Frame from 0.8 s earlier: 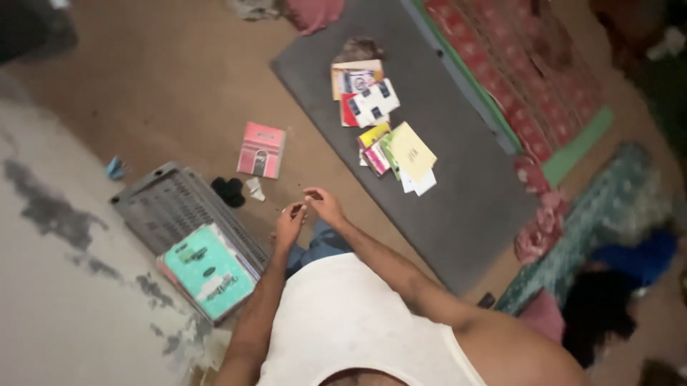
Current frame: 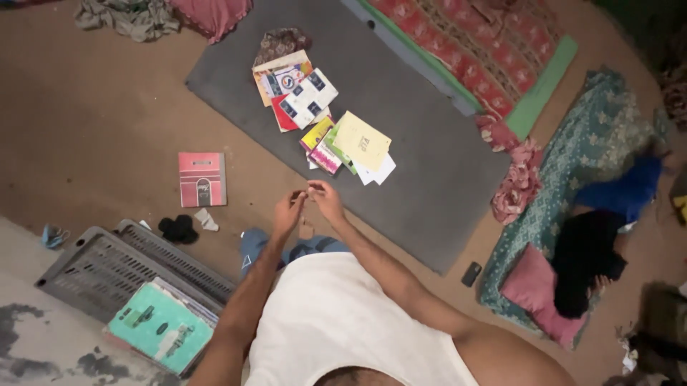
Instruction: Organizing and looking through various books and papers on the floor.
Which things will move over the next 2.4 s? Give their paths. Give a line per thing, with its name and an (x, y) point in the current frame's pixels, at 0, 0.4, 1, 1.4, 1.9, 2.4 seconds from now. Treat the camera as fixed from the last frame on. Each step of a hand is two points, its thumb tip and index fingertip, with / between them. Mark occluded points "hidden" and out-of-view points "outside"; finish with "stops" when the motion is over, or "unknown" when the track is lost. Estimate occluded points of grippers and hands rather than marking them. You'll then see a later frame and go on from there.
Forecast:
left hand: (304, 194)/(304, 191) (296, 146)/(295, 140) (294, 54)/(289, 43) (287, 51)/(285, 54) (286, 69)/(281, 59) (286, 78)/(282, 77)
right hand: (309, 189)/(308, 182) (298, 142)/(296, 137) (301, 68)/(304, 66) (313, 77)/(317, 78) (318, 97)/(330, 106) (311, 96)/(315, 102)

